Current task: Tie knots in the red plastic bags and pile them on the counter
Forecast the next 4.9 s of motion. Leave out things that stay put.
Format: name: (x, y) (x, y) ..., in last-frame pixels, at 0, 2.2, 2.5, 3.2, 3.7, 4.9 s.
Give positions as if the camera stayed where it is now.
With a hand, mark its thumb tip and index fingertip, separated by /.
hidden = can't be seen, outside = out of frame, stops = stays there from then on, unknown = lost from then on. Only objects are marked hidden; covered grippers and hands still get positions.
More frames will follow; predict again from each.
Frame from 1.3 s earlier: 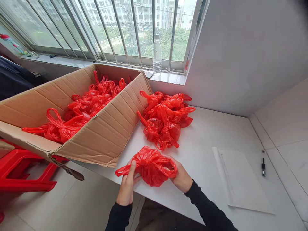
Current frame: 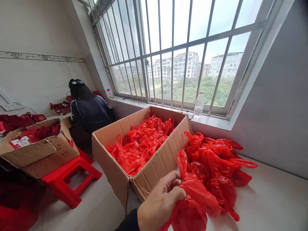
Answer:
red plastic bag: (222, 191) (222, 191) (220, 189) outside outside outside

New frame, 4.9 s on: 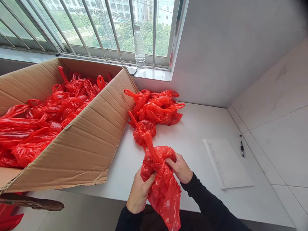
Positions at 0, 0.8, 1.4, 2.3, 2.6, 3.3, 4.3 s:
red plastic bag: (161, 180) (158, 177) (158, 178) (155, 174) (155, 170) (158, 167) (155, 167)
left hand: (159, 173)/(156, 161) (153, 167)/(151, 156) (153, 169)/(152, 159) (152, 172)/(149, 161) (152, 170)/(150, 159) (151, 173)/(151, 164) (157, 169)/(151, 161)
right hand: (164, 157)/(160, 157) (163, 157)/(160, 150) (158, 159)/(155, 157) (159, 168)/(158, 155) (160, 163)/(160, 153) (165, 161)/(164, 150) (162, 174)/(161, 159)

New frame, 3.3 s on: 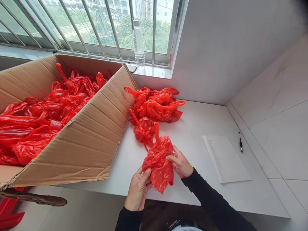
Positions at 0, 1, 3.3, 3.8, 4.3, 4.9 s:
red plastic bag: (159, 163) (157, 163) outside hidden hidden hidden
red plastic bag: (144, 130) (144, 130) (144, 130) (144, 130) (146, 140) (162, 179)
left hand: (153, 168)/(152, 160) (158, 165)/(152, 157) (39, 119)/(37, 122) unknown
right hand: (166, 157)/(165, 146) (164, 169)/(162, 155) unknown

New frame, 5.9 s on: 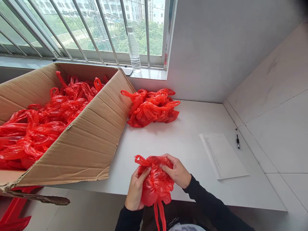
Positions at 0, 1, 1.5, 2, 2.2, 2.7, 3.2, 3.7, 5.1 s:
red plastic bag: (156, 180) (155, 174) (156, 171) (154, 173) (155, 169) (152, 168) (152, 162) (153, 158) (143, 158)
left hand: (151, 167)/(152, 165) (151, 170)/(149, 161) (154, 174)/(149, 157) (151, 168)/(153, 165) (151, 172)/(151, 160) (144, 165)/(148, 161) (151, 167)/(149, 159) (153, 168)/(150, 162) (132, 168)/(132, 166)
right hand: (160, 164)/(158, 164) (166, 157)/(166, 169) (161, 163)/(159, 153) (158, 165)/(158, 152) (161, 159)/(163, 150) (157, 163)/(160, 151) (161, 159)/(163, 148) (159, 165)/(164, 150) (150, 138)/(151, 142)

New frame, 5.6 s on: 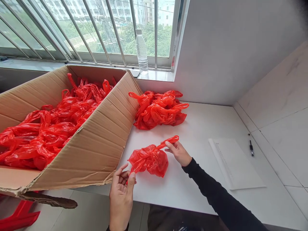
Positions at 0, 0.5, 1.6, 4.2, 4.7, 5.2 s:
red plastic bag: (150, 160) (150, 169) (156, 178) (40, 163) hidden hidden
red plastic bag: (160, 115) (160, 115) (160, 115) (160, 115) (160, 115) (154, 131)
left hand: (135, 174)/(127, 166) (143, 164)/(148, 162) (151, 165)/(153, 162) unknown
right hand: (166, 142)/(165, 143) (172, 169)/(163, 168) (160, 161)/(157, 166) unknown

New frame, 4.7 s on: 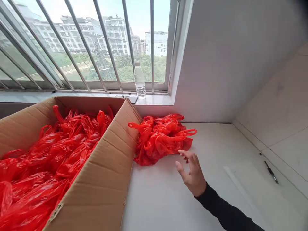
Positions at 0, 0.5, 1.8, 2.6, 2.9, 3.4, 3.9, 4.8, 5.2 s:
red plastic bag: (163, 144) (166, 169) outside outside outside outside outside (182, 229) outside
right hand: (178, 163)/(178, 152) (182, 175)/(178, 170) (208, 228)/(199, 213) (190, 220)/(190, 220) (193, 230)/(184, 215) (195, 230)/(185, 225) (198, 224)/(187, 212) (201, 222)/(194, 214) (198, 210)/(194, 214)

